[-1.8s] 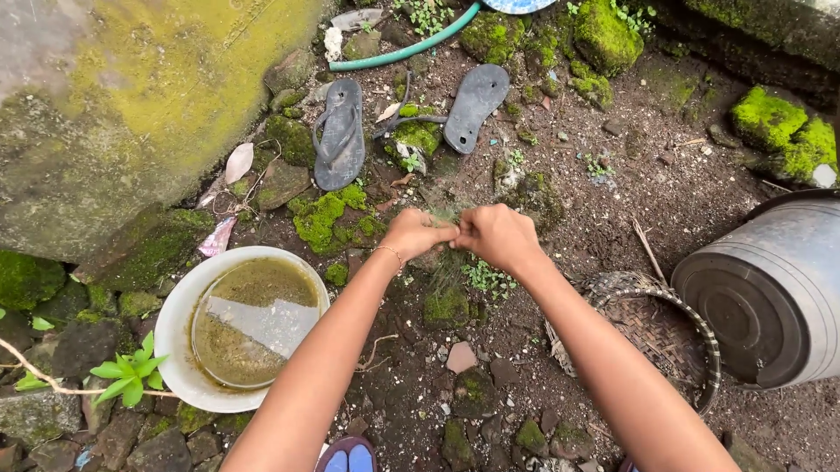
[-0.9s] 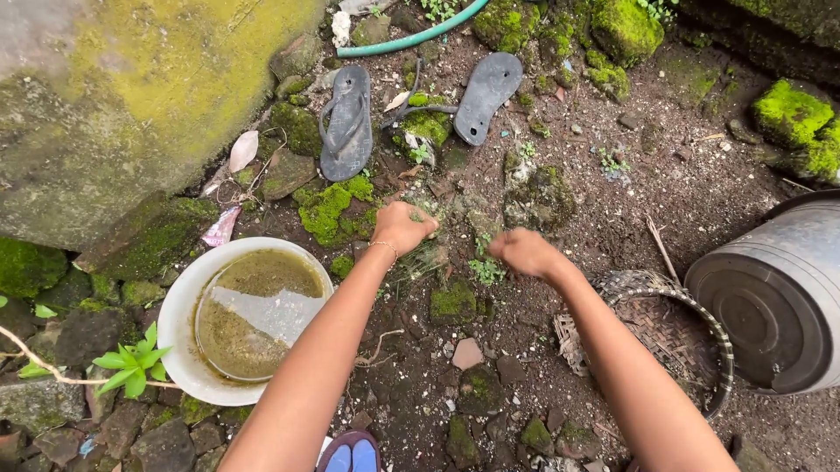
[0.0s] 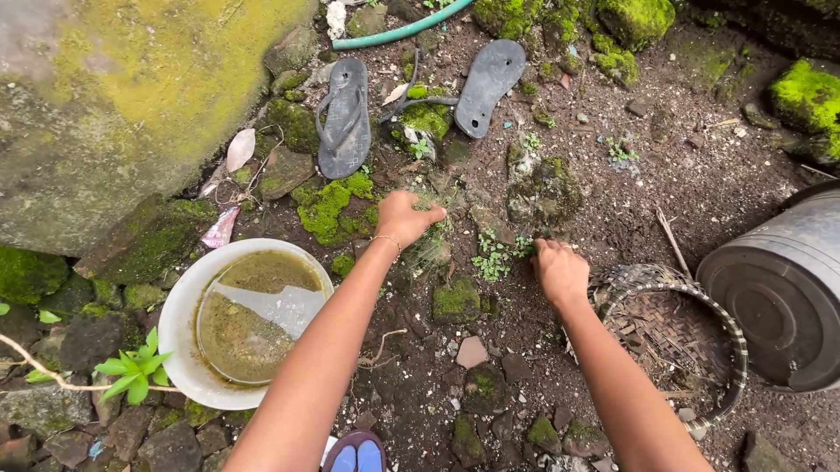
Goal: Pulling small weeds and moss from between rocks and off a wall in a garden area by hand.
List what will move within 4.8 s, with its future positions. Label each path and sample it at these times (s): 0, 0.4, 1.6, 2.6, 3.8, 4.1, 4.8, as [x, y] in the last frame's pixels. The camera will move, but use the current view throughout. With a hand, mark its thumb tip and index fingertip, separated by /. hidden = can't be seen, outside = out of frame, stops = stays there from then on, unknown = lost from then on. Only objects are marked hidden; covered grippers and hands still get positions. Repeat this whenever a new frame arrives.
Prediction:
bunch of thin grassy weeds: [430, 229] [433, 229] [433, 232] [436, 229] [452, 216] [473, 230] [468, 207]
left hand: [440, 214]/[428, 223] [446, 213]/[434, 224] [448, 215]/[429, 212] [433, 247]/[426, 236] [473, 211]/[457, 203] [480, 227]/[471, 225] [473, 209]/[465, 206]
right hand: [536, 263]/[537, 250] [526, 253]/[526, 251] [498, 232]/[504, 230] [512, 270]/[511, 257] [470, 222]/[464, 220] [500, 226]/[494, 210] [573, 220]/[574, 208]

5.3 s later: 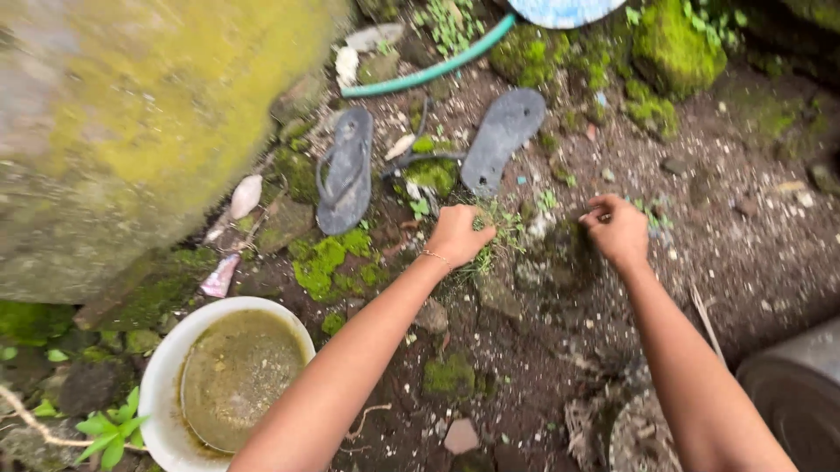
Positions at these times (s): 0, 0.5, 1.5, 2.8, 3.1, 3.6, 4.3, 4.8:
bunch of thin grassy weeds: [491, 235] [500, 215] [542, 222] [533, 219] [531, 210] [504, 207] [443, 231] [424, 240]
left hand: [493, 234]/[486, 234] [501, 219]/[494, 221] [554, 217]/[538, 213] [545, 213]/[526, 208] [557, 198]/[514, 200] [506, 197]/[489, 198] [453, 224]/[435, 226] [432, 242]/[423, 246]
right hand: [585, 220]/[587, 207] [537, 205]/[535, 201] [599, 216]/[613, 181] [635, 220]/[632, 221] [571, 189]/[573, 184] [558, 191]/[571, 179] [557, 178]/[562, 179] [429, 254]/[446, 233]

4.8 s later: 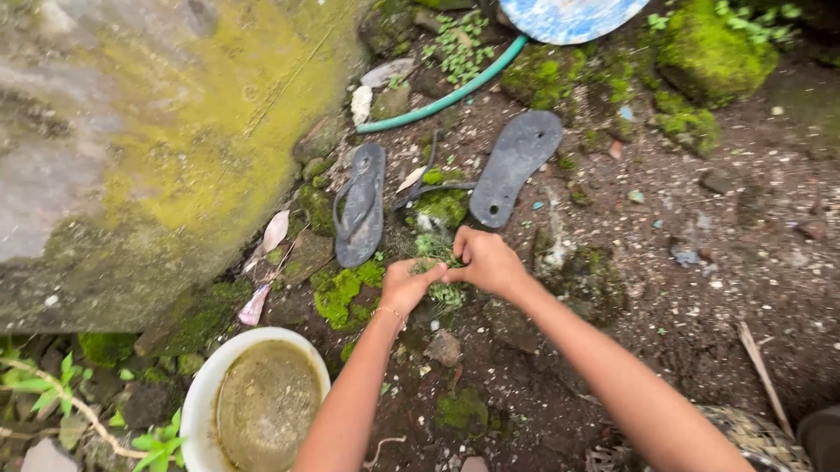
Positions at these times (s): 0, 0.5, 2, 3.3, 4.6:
bunch of thin grassy weeds: [438, 266] [364, 283] [459, 251] outside hidden
left hand: [447, 268]/[440, 271] [361, 278]/[348, 280] [467, 256]/[458, 244] outside [242, 248]/[253, 217]
right hand: [442, 282]/[460, 259] [434, 253]/[425, 242] [475, 266]/[461, 231] outside [408, 143]/[405, 109]

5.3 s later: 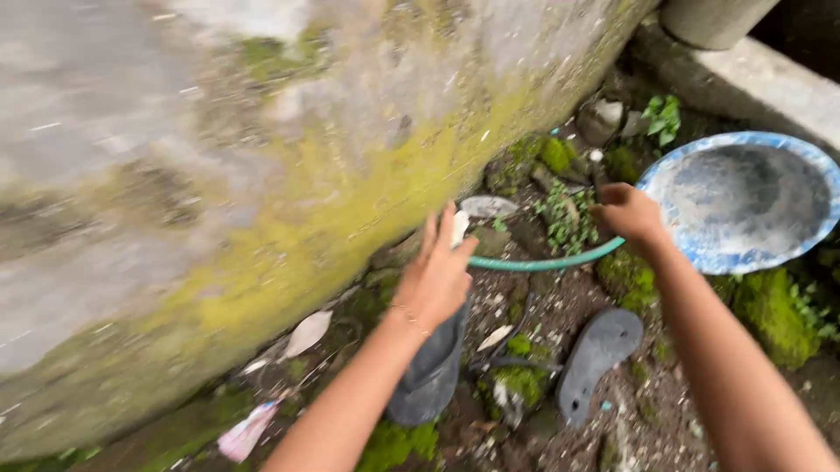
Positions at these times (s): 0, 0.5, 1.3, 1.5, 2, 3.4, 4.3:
bunch of broad-leaved green weeds: [661, 118] [671, 117] [650, 136] [649, 132] [734, 115] outside hidden
left hand: [453, 275]/[474, 245] [449, 131]/[447, 134] [436, 167]/[457, 136] [426, 162]/[446, 138] [416, 161]/[437, 145] [564, 298]/[584, 285] [568, 303]/[585, 295]
right hand: [594, 209]/[602, 193] [615, 124]/[648, 120] [628, 151]/[617, 150] [626, 151]/[616, 161] [669, 155]/[667, 130] [837, 348]/outside [739, 291]/[765, 292]

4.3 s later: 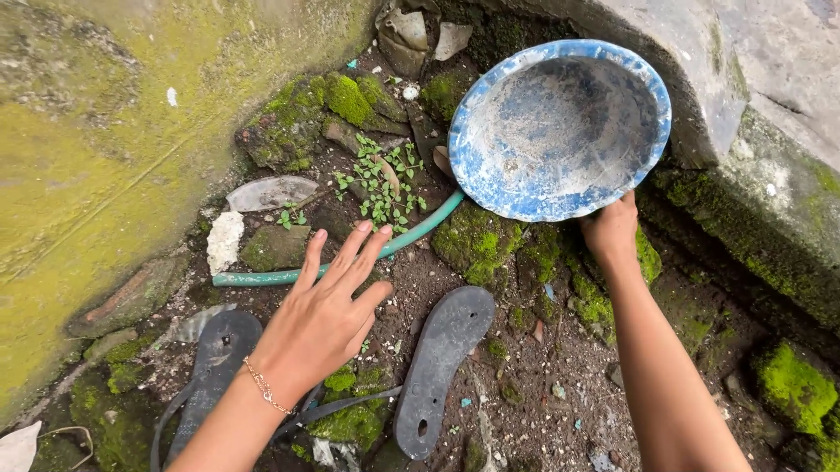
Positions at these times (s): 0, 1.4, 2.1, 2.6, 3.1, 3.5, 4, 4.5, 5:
bunch of broad-leaved green weeds: hidden [262, 263] [213, 261] [209, 260] [214, 262] [227, 251] [289, 236] [300, 229] [293, 221]
left hand: [365, 309]/[380, 295] [255, 310]/[253, 269] [199, 315]/[185, 284] [195, 318]/[182, 286] [203, 320]/[189, 287] [237, 302]/[220, 274] [299, 274]/[280, 262] [309, 262]/[289, 235] [304, 252]/[287, 244]
right hand: [578, 219]/[601, 215] [228, 322]/[226, 226] [382, 201]/[372, 193] [384, 207]/[399, 189] [411, 206]/[409, 204] [343, 240]/[329, 224] [355, 220]/[352, 194] [390, 193]/[379, 186] [395, 186]/[391, 188]

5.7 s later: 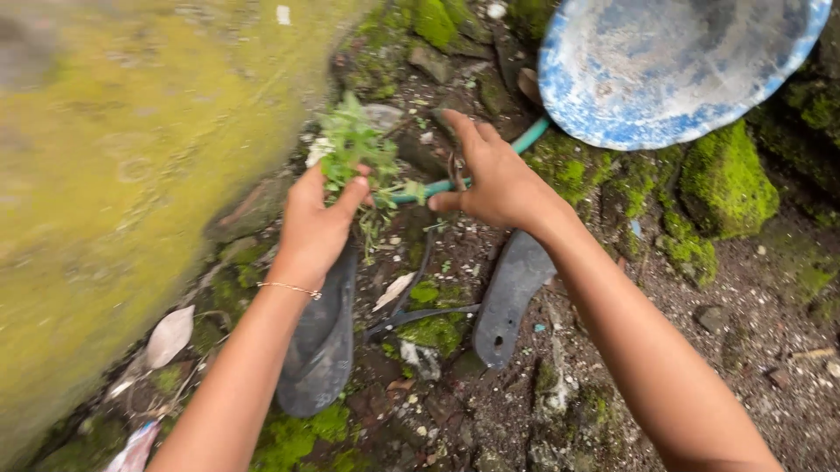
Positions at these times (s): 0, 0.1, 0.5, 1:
bunch of broad-leaved green weeds: [356, 155] [359, 162] [94, 244] outside
left hand: [363, 183]/[366, 171] [360, 190]/[362, 172] [101, 306]/[129, 253] outside
right hand: [431, 214]/[441, 118] [380, 238]/[377, 118] [112, 312]/[74, 251] outside

